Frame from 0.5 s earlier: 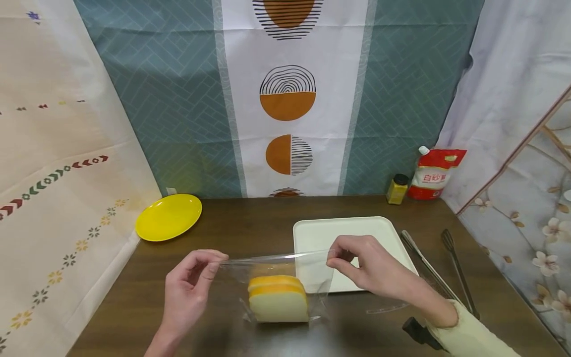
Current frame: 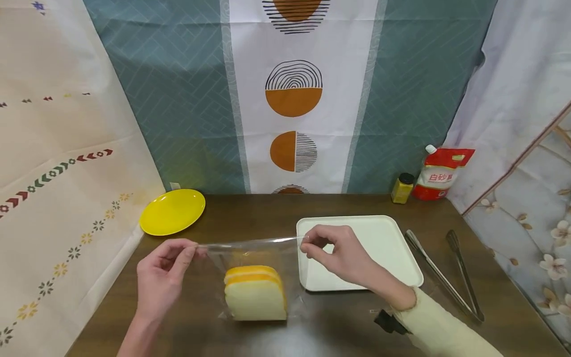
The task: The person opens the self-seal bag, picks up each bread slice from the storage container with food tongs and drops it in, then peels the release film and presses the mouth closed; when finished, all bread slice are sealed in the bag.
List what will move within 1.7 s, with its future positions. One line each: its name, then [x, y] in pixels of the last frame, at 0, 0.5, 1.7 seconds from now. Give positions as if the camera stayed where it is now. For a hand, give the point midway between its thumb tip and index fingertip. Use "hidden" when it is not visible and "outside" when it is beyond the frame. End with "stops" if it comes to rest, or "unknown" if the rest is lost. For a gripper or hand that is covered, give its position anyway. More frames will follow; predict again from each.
clear self-seal bag with bread slices: [254, 284] [244, 264] [252, 249]
left hand: [193, 248] [200, 217] [221, 209]
right hand: [299, 252] [280, 223] [283, 212]

